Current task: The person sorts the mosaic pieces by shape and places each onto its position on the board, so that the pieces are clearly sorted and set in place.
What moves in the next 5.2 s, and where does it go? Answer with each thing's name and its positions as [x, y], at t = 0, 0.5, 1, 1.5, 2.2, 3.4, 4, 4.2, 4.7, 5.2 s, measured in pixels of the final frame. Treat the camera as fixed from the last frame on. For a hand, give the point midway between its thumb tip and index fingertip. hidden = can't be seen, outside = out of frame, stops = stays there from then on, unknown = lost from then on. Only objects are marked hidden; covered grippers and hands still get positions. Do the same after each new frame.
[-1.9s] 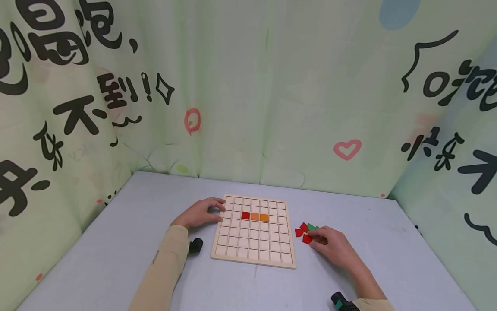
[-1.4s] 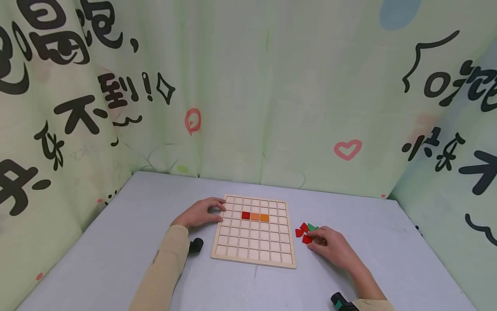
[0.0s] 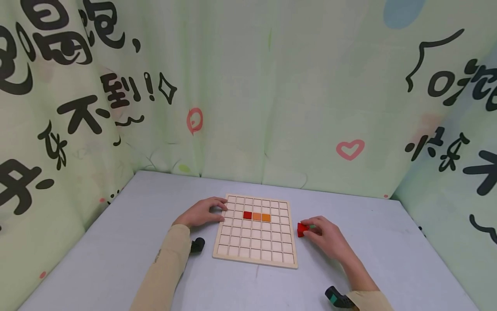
red square tile: [302, 228] [292, 222] [284, 218] [279, 219] stops
right hand: [308, 226] [298, 220] [290, 216] [286, 217] [282, 217] [283, 216] [291, 215] [297, 214] [313, 218] [321, 223]

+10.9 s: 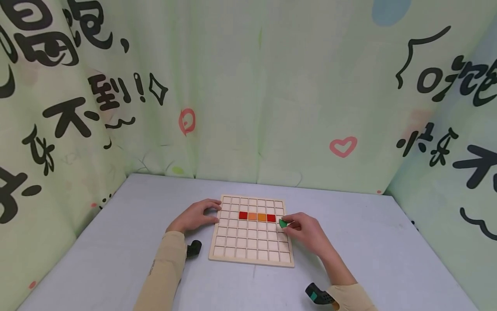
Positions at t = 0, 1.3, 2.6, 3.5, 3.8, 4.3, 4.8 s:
green quarter-circle tile: [283, 224] [245, 223] [243, 223] stops
right hand: [289, 224] [252, 223] stops

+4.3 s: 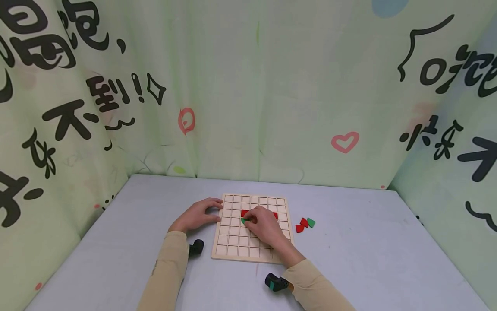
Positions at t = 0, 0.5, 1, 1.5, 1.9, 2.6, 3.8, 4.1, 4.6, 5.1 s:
green quarter-circle tile: [311, 222] [311, 222] [311, 222] [311, 222] [311, 222] [311, 222] [311, 222] [310, 216] [304, 216] [298, 218]
right hand: [252, 219] [252, 219] [264, 212] [284, 210] [307, 214] [318, 221] [317, 220] [316, 215] [310, 215] [303, 217]

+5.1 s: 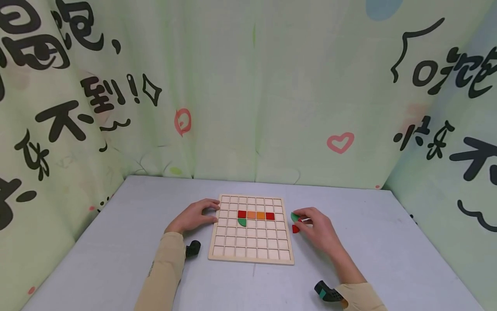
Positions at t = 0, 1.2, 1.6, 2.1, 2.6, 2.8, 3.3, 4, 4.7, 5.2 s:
green quarter-circle tile: [294, 218] [256, 221] [251, 223] stops
right hand: [300, 217] [262, 219] [257, 222] [258, 222] [258, 222] [258, 221] [258, 221] [258, 221] [260, 220] [279, 212]

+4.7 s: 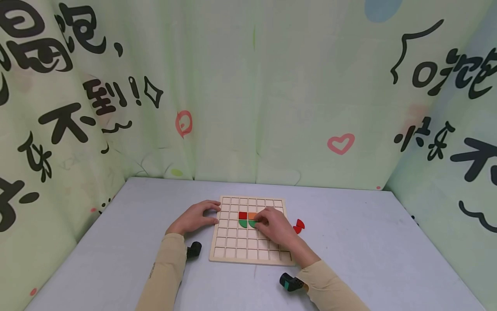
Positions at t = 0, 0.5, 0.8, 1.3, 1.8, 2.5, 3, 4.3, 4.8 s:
right hand: [261, 221] [280, 213] [298, 211] [314, 218] [315, 220] [311, 225] [306, 222] [311, 224] [312, 224]

